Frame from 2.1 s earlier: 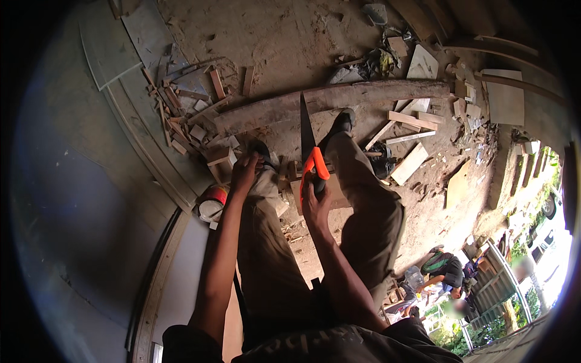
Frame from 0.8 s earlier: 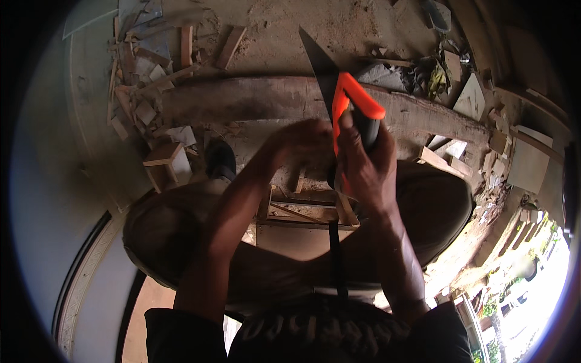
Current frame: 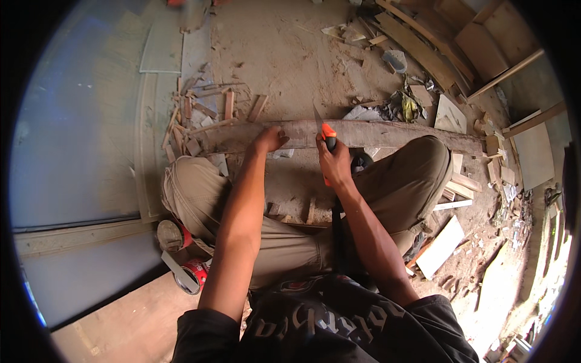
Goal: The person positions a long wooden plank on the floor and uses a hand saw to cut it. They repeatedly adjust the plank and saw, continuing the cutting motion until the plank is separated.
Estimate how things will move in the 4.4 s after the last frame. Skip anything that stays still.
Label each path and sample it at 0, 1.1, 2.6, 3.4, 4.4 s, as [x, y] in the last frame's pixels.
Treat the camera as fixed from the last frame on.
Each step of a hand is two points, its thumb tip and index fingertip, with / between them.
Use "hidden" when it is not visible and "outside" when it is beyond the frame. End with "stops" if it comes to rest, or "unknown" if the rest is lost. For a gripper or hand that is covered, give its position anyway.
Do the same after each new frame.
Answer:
hand saw with orange handle: [325, 129] [329, 136] [309, 138] [318, 135] [307, 140]
long wooden plank: [338, 133] [360, 134] [331, 132] [370, 136] [351, 134]
left hand: [286, 139]/[281, 133] [291, 144]/[285, 135] [306, 137]/[293, 126] [293, 160]/[292, 125] [299, 157]/[293, 123]
right hand: [318, 137]/[322, 151] [320, 144]/[320, 159] [302, 159]/[304, 171] [315, 149]/[315, 156] [300, 156]/[305, 165]

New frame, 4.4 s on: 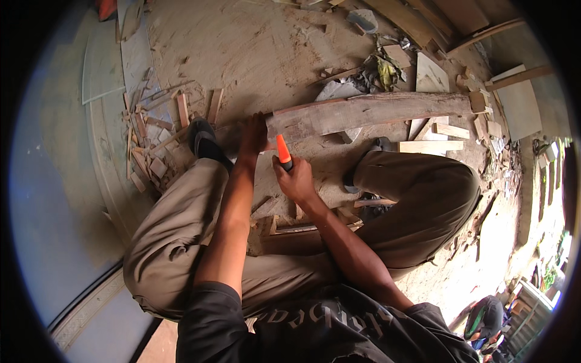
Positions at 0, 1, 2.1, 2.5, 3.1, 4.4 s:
hand saw with orange handle: [280, 139] [296, 133] [288, 140] [304, 150] [304, 144] [306, 164]
long wooden plank: [329, 116] [338, 114] [320, 125] [324, 122] [330, 118] [330, 118]
left hand: [273, 147]/[259, 111] [283, 133]/[273, 108] [275, 114]/[273, 121] [285, 118]/[274, 118] [254, 111]/[251, 99] [257, 136]/[255, 126]
right hand: [276, 160]/[284, 168] [293, 151]/[300, 165] [278, 168]/[282, 170] [305, 179]/[311, 193] [302, 175]/[306, 186] [308, 201]/[314, 212]

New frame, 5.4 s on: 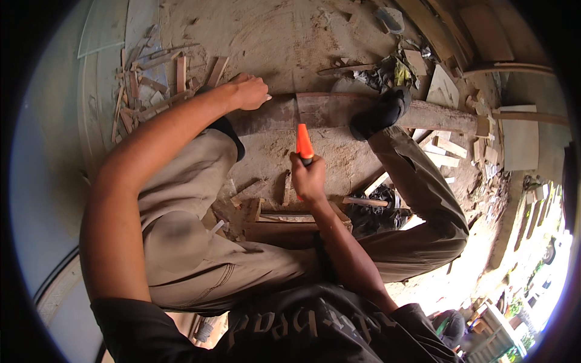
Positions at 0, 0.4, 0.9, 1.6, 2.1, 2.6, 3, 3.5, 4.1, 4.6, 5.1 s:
hand saw with orange handle: [300, 126] [297, 133] [303, 167] [304, 150] [301, 161] [300, 120] [301, 123] [307, 126] [304, 164] [304, 129] [293, 116]
left hand: [267, 101]/[253, 98] [251, 108]/[245, 99] [261, 98]/[255, 90] [257, 97]/[252, 87] [251, 91]/[247, 82] [256, 90]/[250, 82] [260, 86]/[254, 76] [256, 92]/[253, 83] [256, 94]/[251, 85] [258, 85]/[253, 76] [302, 87]/[273, 94]
right hand: [293, 160]/[297, 174] [291, 170]/[293, 178] [300, 205]/[302, 213] [300, 185]/[302, 196] [298, 187]/[298, 194] [294, 148]/[296, 162] [296, 150]/[297, 155] [304, 159]/[306, 172] [301, 203]/[300, 208] [297, 162]/[300, 175] [279, 145]/[284, 155]

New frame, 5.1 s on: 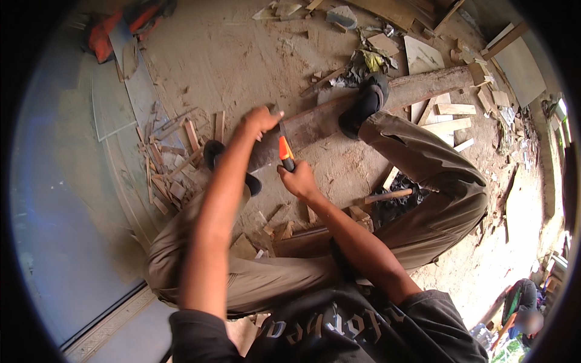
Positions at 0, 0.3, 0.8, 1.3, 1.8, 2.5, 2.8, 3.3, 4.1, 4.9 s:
hand saw with orange handle: [282, 140] [287, 154] [289, 159] [288, 181] [294, 175] [302, 176] [299, 172] [293, 145] [285, 141] [290, 149]
long wooden plank: [325, 119] [325, 119] [325, 119] [326, 117] [324, 115] [315, 124] stops
left hand: [285, 113]/[266, 128] [287, 143]/[278, 152] [285, 130]/[273, 152] [267, 142]/[257, 133] [261, 145]/[252, 136] [287, 146]/[266, 132] stops
right hand: [279, 167]/[287, 175] [283, 190]/[291, 195] [285, 201]/[293, 208] [281, 218]/[291, 225] [292, 208]/[297, 207] [306, 211]/[310, 219] [302, 204]/[306, 211] [301, 183]/[306, 192] [287, 170]/[295, 174] [296, 190]/[302, 197]

